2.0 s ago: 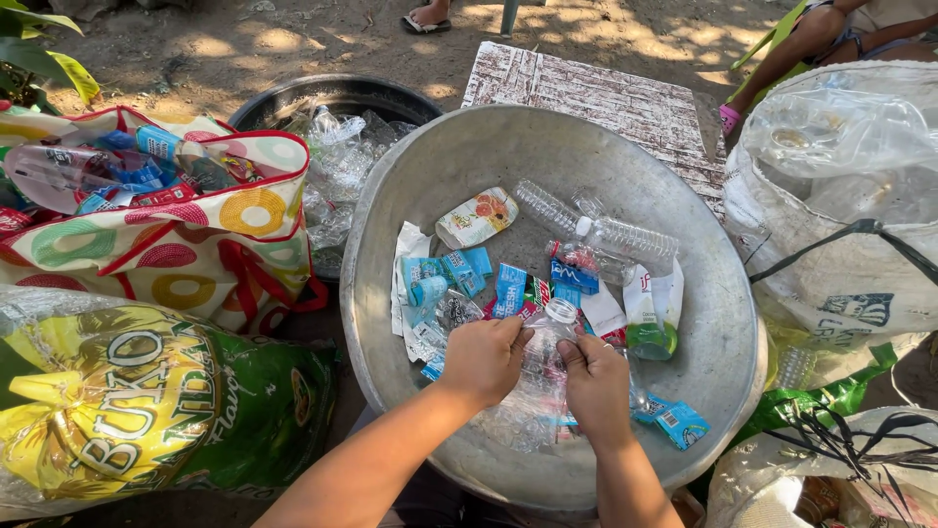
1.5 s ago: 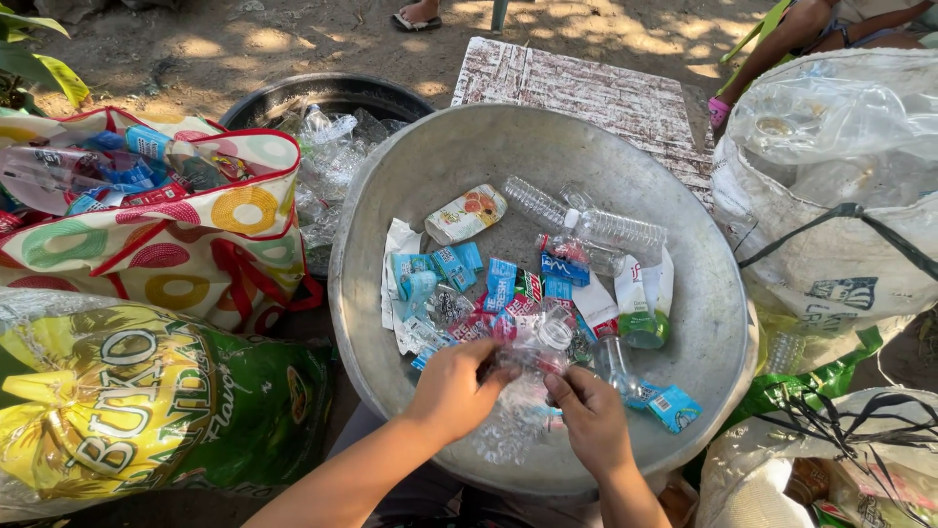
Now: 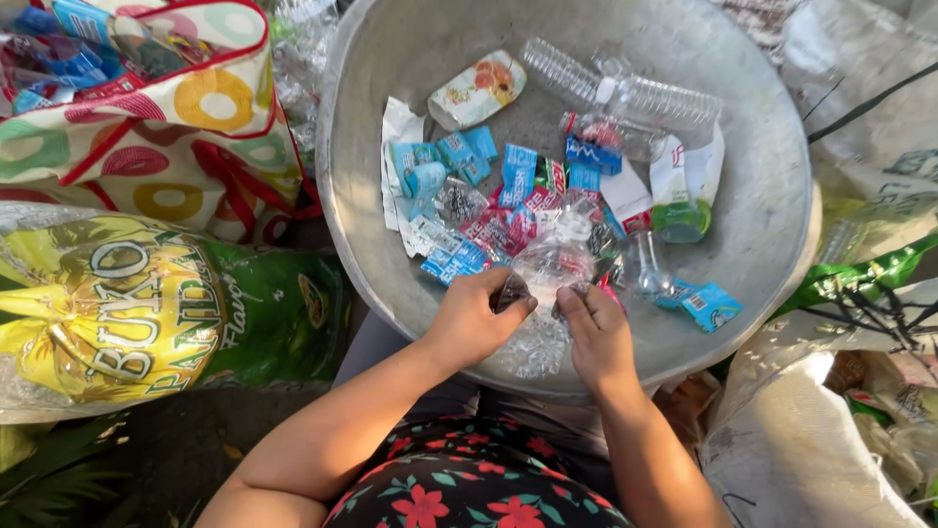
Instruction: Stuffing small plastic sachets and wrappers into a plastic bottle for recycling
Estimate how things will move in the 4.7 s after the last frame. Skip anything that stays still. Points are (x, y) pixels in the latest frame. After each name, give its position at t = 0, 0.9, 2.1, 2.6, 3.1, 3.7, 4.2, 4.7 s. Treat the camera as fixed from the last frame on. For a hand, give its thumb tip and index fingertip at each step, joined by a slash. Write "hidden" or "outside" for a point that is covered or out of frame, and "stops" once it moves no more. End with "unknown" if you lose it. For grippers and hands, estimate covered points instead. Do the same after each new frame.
crumpled clear plastic bottle: (545, 293) (546, 271) (563, 262) (554, 263) (566, 256) (567, 260) (563, 266) (565, 279)
left hand: (533, 303)/(519, 306) (532, 311)/(518, 299) (524, 303)/(519, 286) (515, 315)/(513, 302) (522, 307)/(526, 318) (520, 308)/(503, 325) (516, 311)/(506, 323) (527, 318)/(504, 328)
right hand: (559, 291)/(558, 317) (541, 295)/(541, 318) (551, 306)/(559, 300) (537, 323)/(538, 316) (549, 321)/(538, 323) (546, 322)/(553, 360) (555, 327)/(548, 342) (555, 327)/(560, 356)

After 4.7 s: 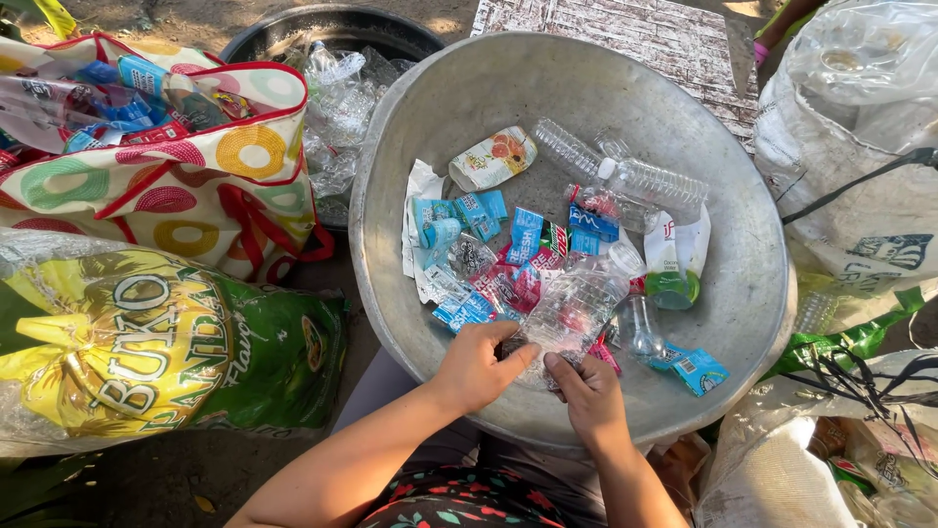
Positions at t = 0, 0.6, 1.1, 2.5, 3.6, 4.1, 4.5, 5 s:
crumpled clear plastic bottle: (566, 315) (560, 326) (545, 324) (553, 350) (540, 359) (533, 371) (535, 379) (534, 386)
left hand: (533, 349)/(510, 357) (530, 352)/(518, 363) (523, 348)/(517, 354) (537, 360)/(529, 354) (529, 355)/(533, 348) (532, 350)/(525, 346) (536, 346)/(546, 339) (548, 337)/(544, 319)
right hand: (554, 360)/(559, 388) (554, 356)/(552, 379) (545, 366)/(546, 385) (564, 354)/(559, 363) (548, 363)/(544, 356) (554, 351)/(555, 358) (556, 352)/(543, 341) (545, 348)/(548, 367)

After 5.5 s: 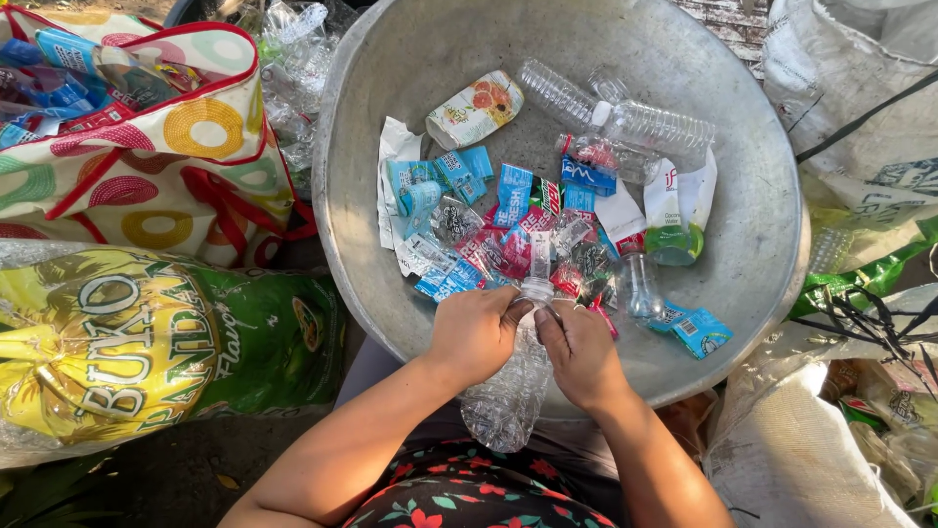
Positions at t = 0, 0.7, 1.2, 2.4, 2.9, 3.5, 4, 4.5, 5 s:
crumpled clear plastic bottle: (514, 367) (551, 296) (559, 278) (543, 255) (542, 269) outside hidden hidden hidden
ribbed clear plastic bottle: (660, 128) (660, 128) (660, 128) (660, 128) (660, 128) (660, 128) (660, 128) (644, 121) (640, 123)
left hand: (530, 303)/(516, 305) (528, 306)/(527, 289) (522, 294)/(523, 300) (509, 284)/(501, 304) (496, 338)/(496, 278) (218, 15)/(228, 32) (504, 243)/(501, 213) (553, 299)/(556, 271) (535, 302)/(543, 273)
right hand: (539, 311)/(546, 342) (562, 298)/(562, 313) (571, 289)/(569, 324) (566, 313)/(573, 344) (556, 341)/(549, 318) (360, 3)/(358, 14) (570, 285)/(561, 261) (684, 145)/(680, 94) (652, 164)/(669, 111)

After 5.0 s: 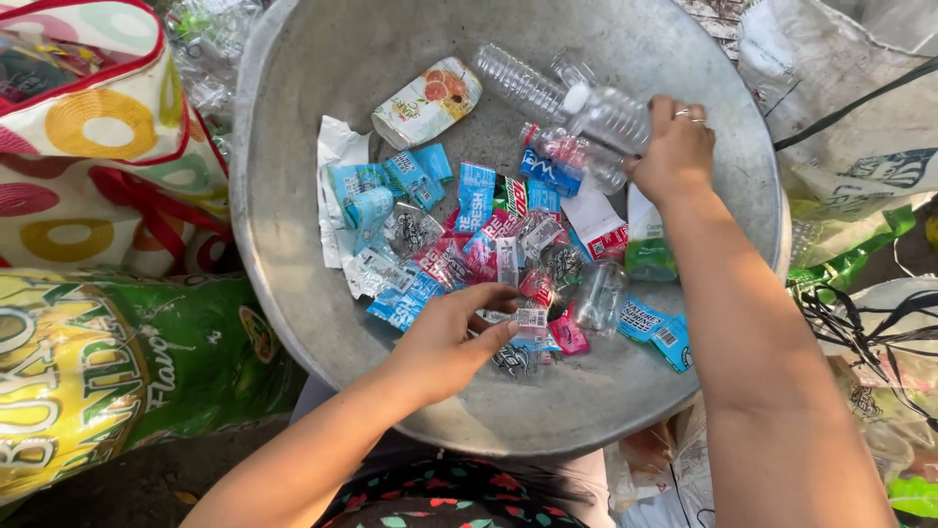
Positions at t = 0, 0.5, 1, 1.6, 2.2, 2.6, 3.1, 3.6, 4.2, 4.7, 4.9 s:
ribbed clear plastic bottle: (623, 122) (536, 285) (515, 319) (523, 366) (526, 310) (521, 308) (525, 305) (513, 274) (568, 359) (544, 331) (532, 258)
white bottle cap: (576, 98) (589, 212) (584, 306) (596, 345) (633, 318) (623, 320) (630, 315) (611, 305) (779, 445) hidden hidden
left hand: (510, 332)/(518, 297) (530, 347)/(503, 252) (493, 352)/(500, 281) (498, 408)/(506, 350) (501, 322)/(481, 260) (462, 264)/(463, 258) (449, 265)/(456, 249) (417, 249)/(431, 237) (461, 352)/(472, 281) (438, 338)/(447, 266) (434, 331)/(445, 249)
right hand: (635, 164)/(654, 108) (513, 339)/(547, 278) (604, 300)/(584, 292) (608, 312)/(615, 358) (661, 278)/(635, 335) (643, 284)/(621, 338) (651, 286)/(626, 326) (596, 309)/(622, 282) (724, 472)/(749, 420) (763, 433)/(782, 412) (627, 402)/(629, 360)

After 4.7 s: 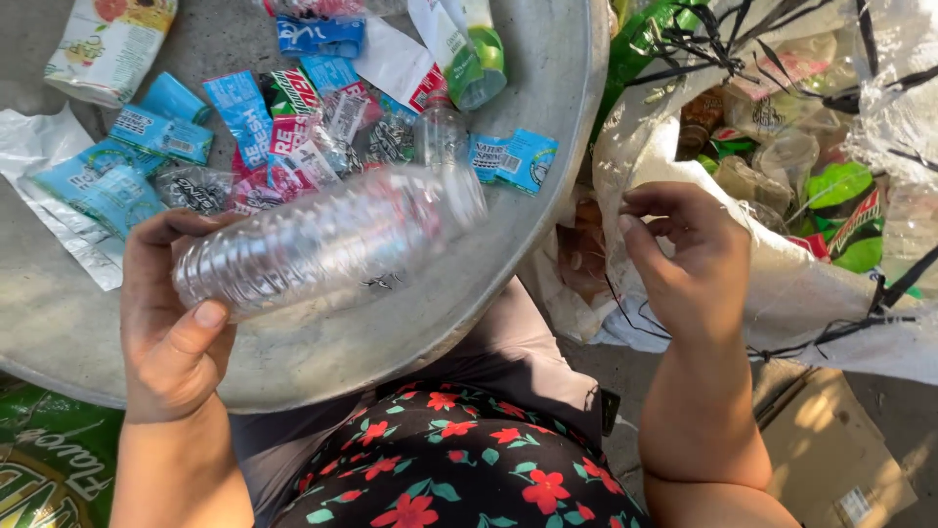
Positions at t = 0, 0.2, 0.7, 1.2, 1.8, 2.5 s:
ribbed clear plastic bottle: (331, 242) (268, 162) (294, 146) (275, 165) (281, 122) (322, 171)
left hand: (215, 312)/(194, 222) (215, 304)/(188, 202) (319, 287)/(261, 210) (311, 280)/(272, 209) (330, 273)/(276, 200) (353, 280)/(329, 222)
right hand: (628, 228)/(637, 198) (459, 272)/(444, 226) (334, 277)/(342, 231) (344, 283)/(301, 207) (339, 274)/(324, 226) (364, 273)/(335, 225)

